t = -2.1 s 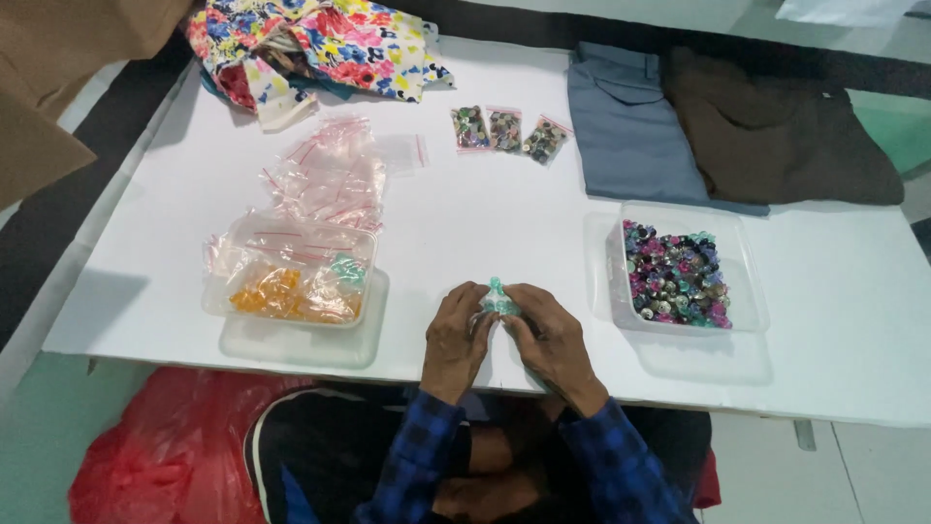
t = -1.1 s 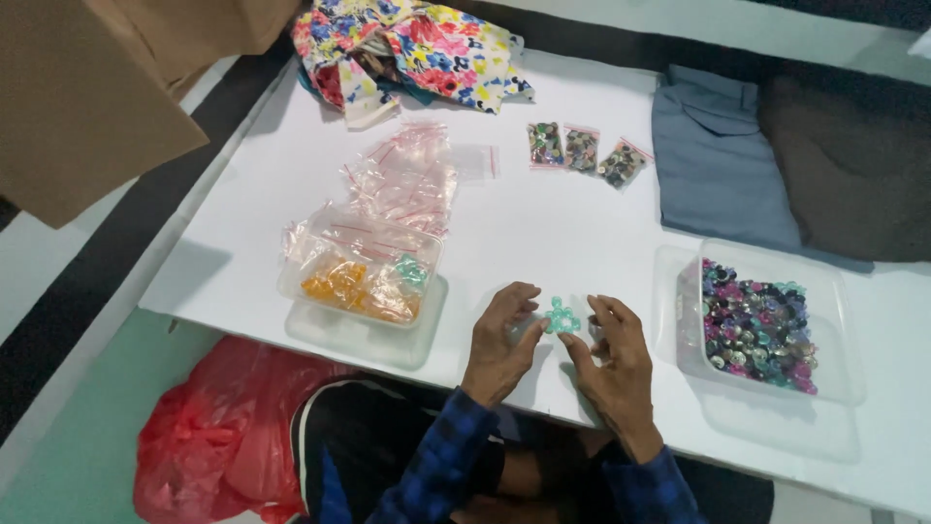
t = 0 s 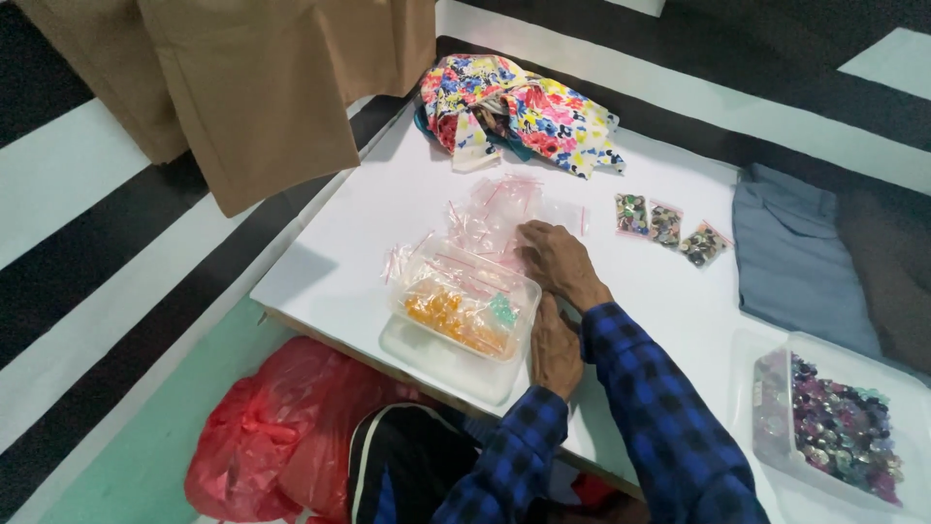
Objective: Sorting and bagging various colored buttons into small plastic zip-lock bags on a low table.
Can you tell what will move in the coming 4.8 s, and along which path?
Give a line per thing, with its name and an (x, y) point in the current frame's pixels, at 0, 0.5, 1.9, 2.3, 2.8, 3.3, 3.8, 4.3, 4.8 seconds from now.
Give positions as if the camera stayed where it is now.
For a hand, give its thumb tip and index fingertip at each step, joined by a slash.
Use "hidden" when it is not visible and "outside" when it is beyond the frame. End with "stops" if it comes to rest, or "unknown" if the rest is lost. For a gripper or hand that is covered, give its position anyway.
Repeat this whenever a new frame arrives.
small clear zip-lock bag: hidden (530, 234) (642, 314) (653, 319) (667, 350) (674, 354) (669, 356) (681, 368) (671, 371)
left hand: (567, 318)/(563, 298) (564, 315)/(566, 298) (622, 328)/(628, 323) (634, 344)/(628, 349) (650, 368)/(661, 368) (660, 377)/(662, 377) (653, 383)/(656, 386) (669, 384)/(667, 383) (655, 379)/(657, 383)
right hand: (526, 251)/(520, 229) (531, 236)/(528, 224) (690, 308)/(675, 290) (679, 345)/(698, 327) (682, 370)/(677, 354) (686, 381)/(695, 336) (677, 389)/(695, 350) (680, 394)/(707, 341) (692, 391)/(669, 381)

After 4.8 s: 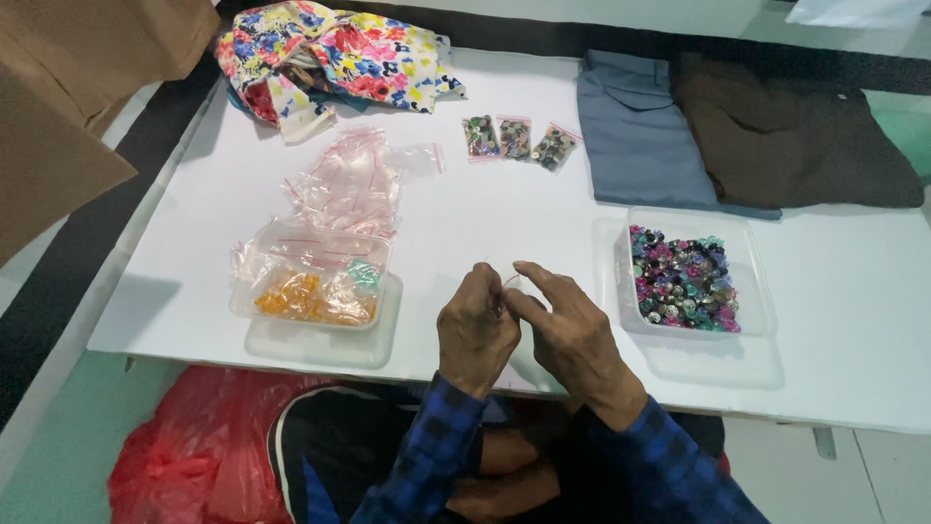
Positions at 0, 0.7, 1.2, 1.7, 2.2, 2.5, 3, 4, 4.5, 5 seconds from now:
small clear zip-lock bag: (511, 282) (517, 279) (545, 300) (542, 299) (502, 284) (483, 283) (494, 288) (491, 280) stops
left hand: (502, 294)/(500, 299) (505, 296)/(506, 297) (550, 319)/(563, 278) (532, 314)/(533, 307) (487, 295)/(491, 292) (464, 291)/(474, 285) (480, 296)/(488, 284) (482, 293)/(488, 276) (466, 290)/(475, 274) (466, 290)/(476, 277)
right hand: (534, 294)/(508, 293) (537, 300)/(516, 296) (570, 297)/(554, 295) (565, 302)/(543, 299) (531, 320)/(516, 271) (530, 320)/(523, 280) (532, 305)/(531, 291) (510, 279)/(496, 254) (528, 306)/(522, 267) (526, 291)/(508, 280)

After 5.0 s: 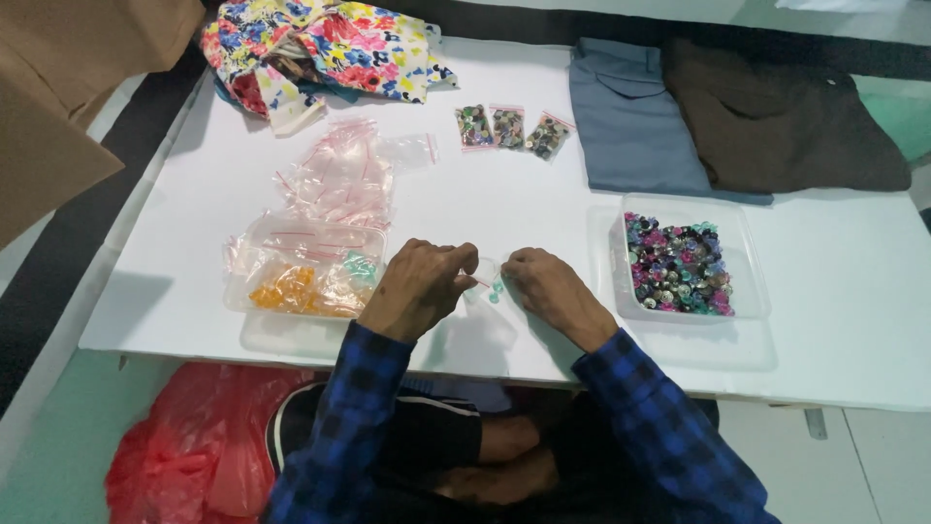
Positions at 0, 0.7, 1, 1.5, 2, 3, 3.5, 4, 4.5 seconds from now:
small clear zip-lock bag: (482, 274) (478, 279) (468, 274) (469, 273) (471, 276) (476, 290) (485, 299) (485, 288) (352, 256)
bunch of teal buttons: (498, 288) (485, 293) (498, 290) (505, 289) (473, 270) (475, 302) (484, 311) (479, 309) (372, 247)
left hand: (462, 282)/(471, 269) (466, 285)/(471, 265) (449, 281)/(455, 264) (453, 279)/(457, 263) (458, 278)/(464, 258) (484, 280)/(461, 272) (482, 283)/(476, 283) (473, 275)/(467, 277) (332, 287)/(289, 268)
right hand: (522, 282)/(504, 272) (495, 272)/(475, 244) (524, 300)/(528, 270) (509, 295)/(503, 283) (485, 275)/(469, 253) (497, 286)/(485, 265) (493, 282)/(486, 278) (491, 303)/(481, 278) (374, 250)/(370, 211)

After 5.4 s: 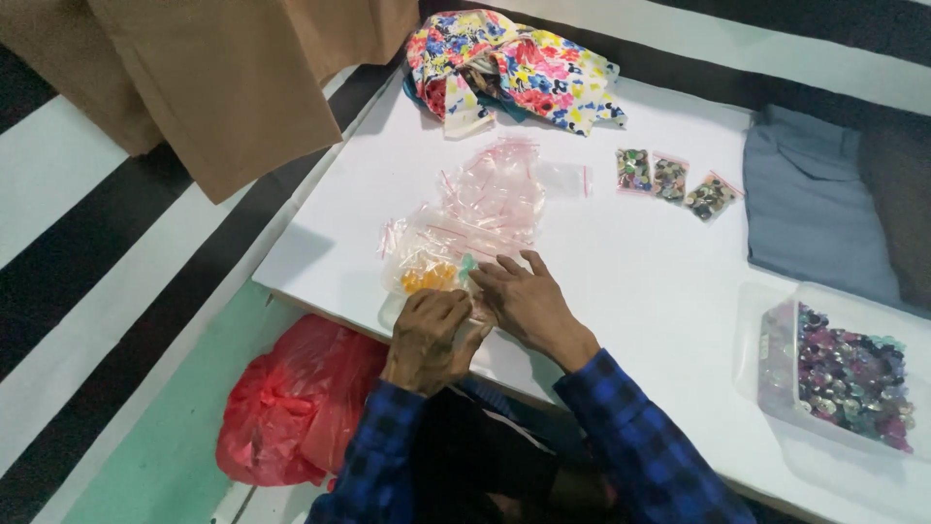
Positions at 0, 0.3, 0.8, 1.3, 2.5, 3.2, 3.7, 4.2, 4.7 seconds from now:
small clear zip-lock bag: (482, 277) (477, 277) (487, 276) (509, 287) stops
left hand: (489, 329)/(472, 308) (490, 326)/(473, 303) (478, 326)/(477, 299) (603, 342)/(617, 324) (781, 369)/(822, 357) (782, 368)/(822, 355) (798, 363)/(832, 354) (794, 350)/(826, 351) (796, 353)/(825, 342)
right hand: (483, 297)/(474, 278) (474, 296)/(472, 278) (485, 288)/(485, 263) (714, 346)/(719, 321) (835, 381)/(817, 359) (838, 388)/(818, 364) (838, 385)/(816, 365) (879, 390)/(847, 374) (831, 374)/(820, 355)

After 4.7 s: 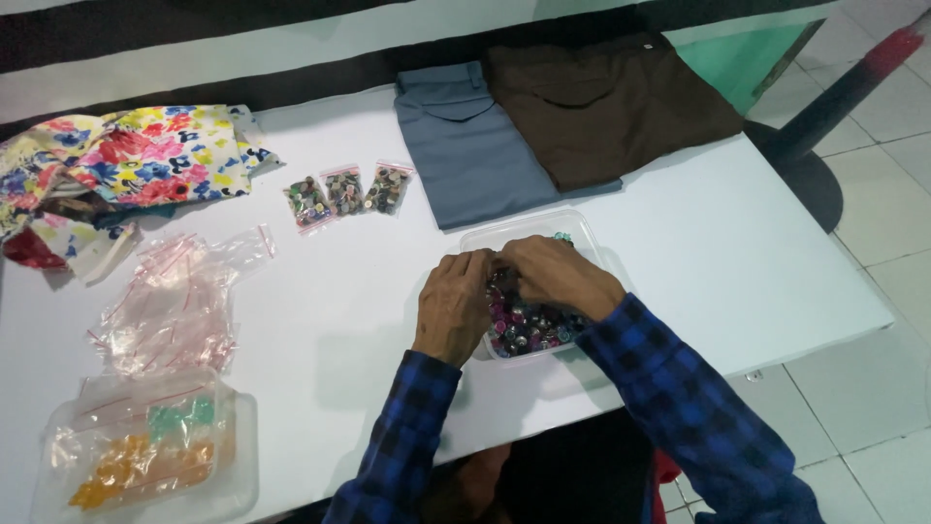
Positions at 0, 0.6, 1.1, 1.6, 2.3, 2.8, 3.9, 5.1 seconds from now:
few teal buttons: hidden hidden hidden hidden hidden hidden (508, 267) (395, 324)
left hand: (483, 285)/(494, 264) (475, 290)/(493, 258) (473, 294)/(492, 258) (495, 279)/(494, 254) (491, 263)/(498, 252) (493, 266)/(499, 255) (498, 270)/(502, 259) (393, 327)/(391, 319)
right hand: (519, 282)/(508, 269) (525, 281)/(519, 278) (519, 265)/(512, 260) (514, 264)/(507, 254) (524, 275)/(517, 269) (537, 271)/(521, 268) (530, 285)/(524, 279) (404, 331)/(391, 315)

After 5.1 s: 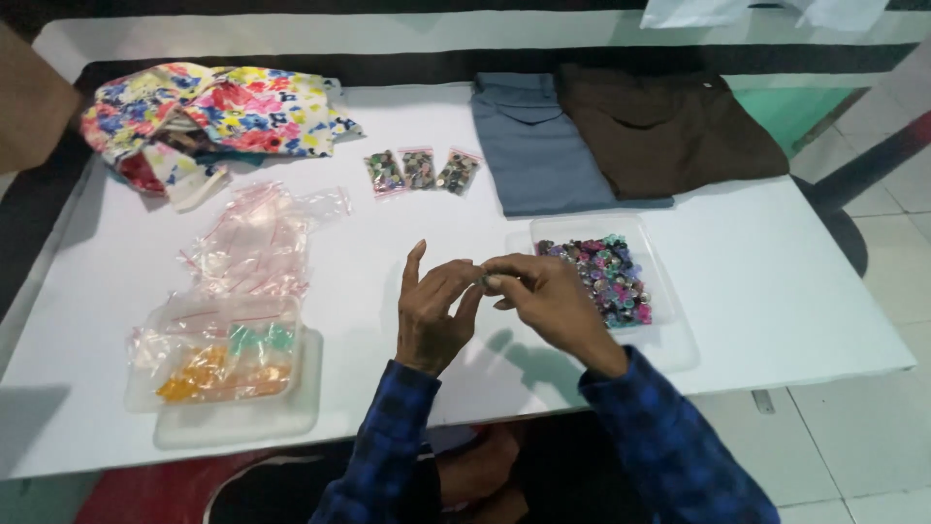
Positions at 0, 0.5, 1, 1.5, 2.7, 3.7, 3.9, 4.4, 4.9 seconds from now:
few teal buttons: (483, 279) (429, 303) (430, 300) (435, 304) (437, 304) (450, 309) stops
left hand: (480, 282)/(483, 273) (429, 306)/(427, 305) (425, 307)/(428, 298) (423, 308)/(429, 304) (430, 316)/(431, 298) (589, 283)/(592, 284) (575, 284)/(596, 274) (574, 292)/(595, 273) (567, 285)/(585, 277)
right hand: (496, 283)/(484, 269) (431, 305)/(429, 288) (435, 311)/(432, 279) (442, 312)/(438, 283) (439, 315)/(440, 287) (624, 256)/(615, 249) (615, 249)/(608, 233) (625, 252)/(614, 235) (633, 266)/(619, 262)

